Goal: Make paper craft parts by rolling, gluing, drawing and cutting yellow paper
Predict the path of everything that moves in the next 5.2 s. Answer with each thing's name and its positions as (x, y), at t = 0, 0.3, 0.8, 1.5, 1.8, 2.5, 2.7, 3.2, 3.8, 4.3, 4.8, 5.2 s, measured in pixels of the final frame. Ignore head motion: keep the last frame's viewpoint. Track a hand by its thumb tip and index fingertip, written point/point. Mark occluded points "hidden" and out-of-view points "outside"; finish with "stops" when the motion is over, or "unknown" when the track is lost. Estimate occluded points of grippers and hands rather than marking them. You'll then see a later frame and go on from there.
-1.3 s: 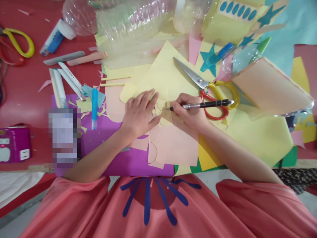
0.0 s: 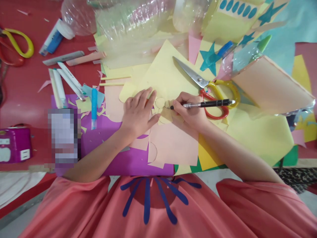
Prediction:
black pen: (201, 104) (201, 104) (209, 100) (203, 104) (203, 103) (202, 104) (201, 104) (201, 104) (204, 101) (202, 103) stops
left hand: (157, 114)/(155, 93) (157, 114)/(156, 93) (157, 112)/(154, 91) (161, 117)/(164, 104) (161, 117)/(165, 105) (160, 115)/(164, 106) stops

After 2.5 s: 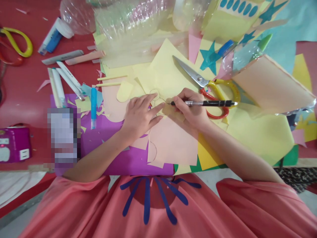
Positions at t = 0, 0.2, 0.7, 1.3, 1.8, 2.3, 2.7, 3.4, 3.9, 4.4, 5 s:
black pen: (202, 103) (201, 103) (201, 103) (203, 101) (202, 102) (202, 102) (200, 104) (214, 98) (203, 103) (198, 104) (198, 103)
yellow paper strip with drawn bow outline: (159, 102) (159, 103) (159, 103) (160, 103) (160, 103) (160, 103) (160, 103) (169, 111) (169, 115) stops
left hand: (160, 114)/(164, 106) (159, 114)/(164, 107) (159, 114)/(165, 107) (158, 114)/(165, 107) (158, 114)/(164, 107) (158, 114)/(164, 107) (157, 113)/(165, 107) (164, 123)/(169, 114) (163, 128)/(169, 122) stops
right hand: (173, 98)/(181, 107) (172, 99)/(180, 106) (174, 99)/(181, 107) (174, 100)/(183, 108) (174, 104)/(183, 110) (174, 106)/(184, 111) (172, 106)/(182, 112) (182, 90)/(188, 102) (171, 103)/(180, 111) (169, 106)/(179, 114) (170, 108)/(180, 113)

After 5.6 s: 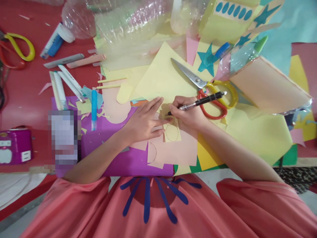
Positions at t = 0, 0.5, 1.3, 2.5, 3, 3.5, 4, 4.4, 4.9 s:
black pen: (196, 104) (196, 106) (196, 105) (196, 105) (195, 104) (194, 105) (194, 105) (198, 102) (203, 99)
right hand: (167, 107)/(178, 114) (166, 105)/(175, 112) (166, 102)/(175, 108) (168, 97)/(176, 103) (168, 96)/(177, 102) (165, 97)/(175, 104) (166, 100)/(174, 106) (167, 102)/(176, 109) (176, 92)/(183, 101)

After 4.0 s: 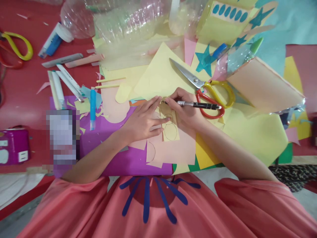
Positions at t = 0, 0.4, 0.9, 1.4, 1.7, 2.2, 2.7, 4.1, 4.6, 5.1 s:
black pen: (192, 104) (195, 102) (201, 99) (194, 101) (201, 99) (201, 99) (207, 95) (203, 98) (206, 96) (201, 99)
yellow paper strip with drawn bow outline: (168, 115) (168, 115) (168, 115) (168, 116) (166, 115) (164, 114) (164, 115) (164, 115) (164, 115) (167, 122)
right hand: (165, 100)/(173, 106) (166, 101)/(175, 108) (174, 92)/(181, 101) (169, 95)/(177, 101) (173, 92)/(181, 100) (172, 92)/(179, 100) (176, 96)/(186, 106) (175, 100)/(186, 107) (177, 94)/(185, 104) (172, 96)/(179, 104)

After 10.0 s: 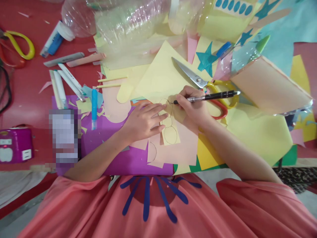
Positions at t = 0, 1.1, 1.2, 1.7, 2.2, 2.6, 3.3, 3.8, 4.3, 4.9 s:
black pen: (205, 98) (191, 109) (189, 110) (205, 102) (197, 119) (198, 122) (167, 109) stops
yellow paper strip with drawn bow outline: (167, 120) (166, 118) (165, 117) (168, 113) (158, 96) (158, 99) (139, 88) (134, 92) (132, 92) (129, 96)
large scissors with red and yellow handles: (206, 87) (206, 87) (206, 87) (206, 87) (206, 87) (206, 87) (206, 87) (203, 87) (205, 88) (195, 132)
left hand: (164, 124)/(167, 116) (162, 122)/(166, 111) (161, 120)/(166, 108) (163, 120)/(168, 109) (157, 112)/(153, 93) (164, 114)/(156, 111) (151, 100)/(146, 106) (152, 101)/(147, 119) (151, 100)/(150, 117) (150, 100)/(149, 117)
right hand: (176, 98)/(184, 105) (172, 97)/(168, 96) (170, 99)/(167, 96) (181, 90)/(185, 84) (167, 108)/(168, 110) (165, 111)/(166, 114) (180, 97)/(170, 89) (210, 105)/(209, 88) (207, 101)/(206, 86) (218, 149)/(183, 140)

